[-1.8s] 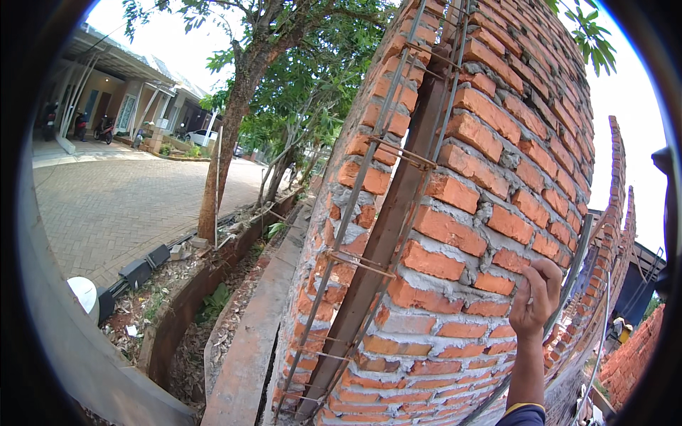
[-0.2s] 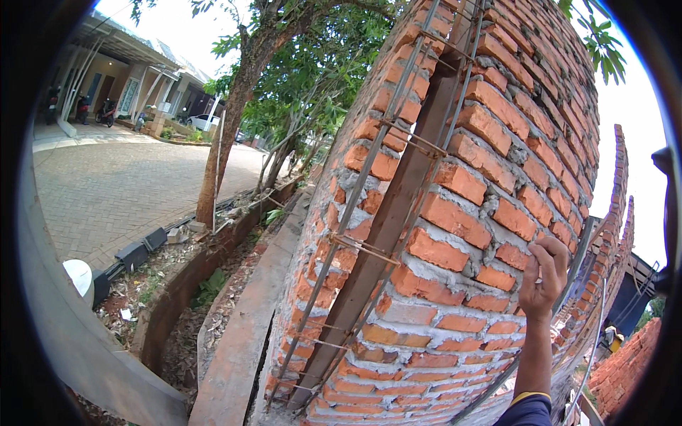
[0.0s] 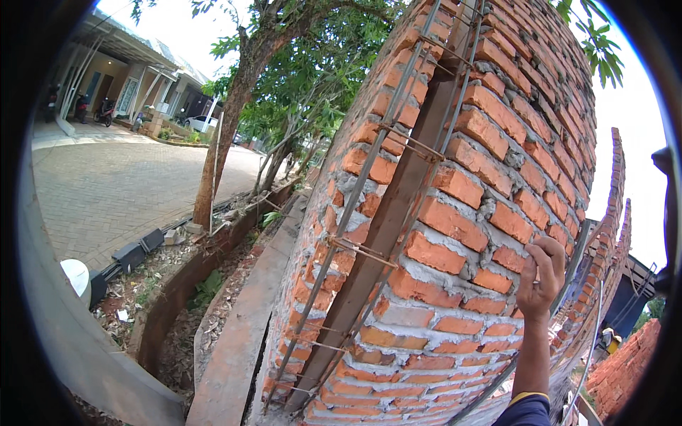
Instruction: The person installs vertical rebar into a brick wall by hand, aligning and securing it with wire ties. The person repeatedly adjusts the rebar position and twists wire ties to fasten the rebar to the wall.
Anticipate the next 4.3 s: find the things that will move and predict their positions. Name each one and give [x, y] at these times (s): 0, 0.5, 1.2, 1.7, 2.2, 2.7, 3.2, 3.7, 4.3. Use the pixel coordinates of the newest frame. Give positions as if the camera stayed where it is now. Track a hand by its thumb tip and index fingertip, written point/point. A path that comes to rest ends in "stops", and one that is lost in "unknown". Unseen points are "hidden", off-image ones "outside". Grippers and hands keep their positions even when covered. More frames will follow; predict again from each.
right hand: [533, 254]/[532, 246] [529, 245]/[527, 238] [520, 243]/[519, 237] [523, 244]/[523, 239] [530, 249]/[528, 238] [531, 259]/[529, 249] [519, 275]/[518, 266] [508, 265]/[508, 258] [444, 333]/[446, 322]

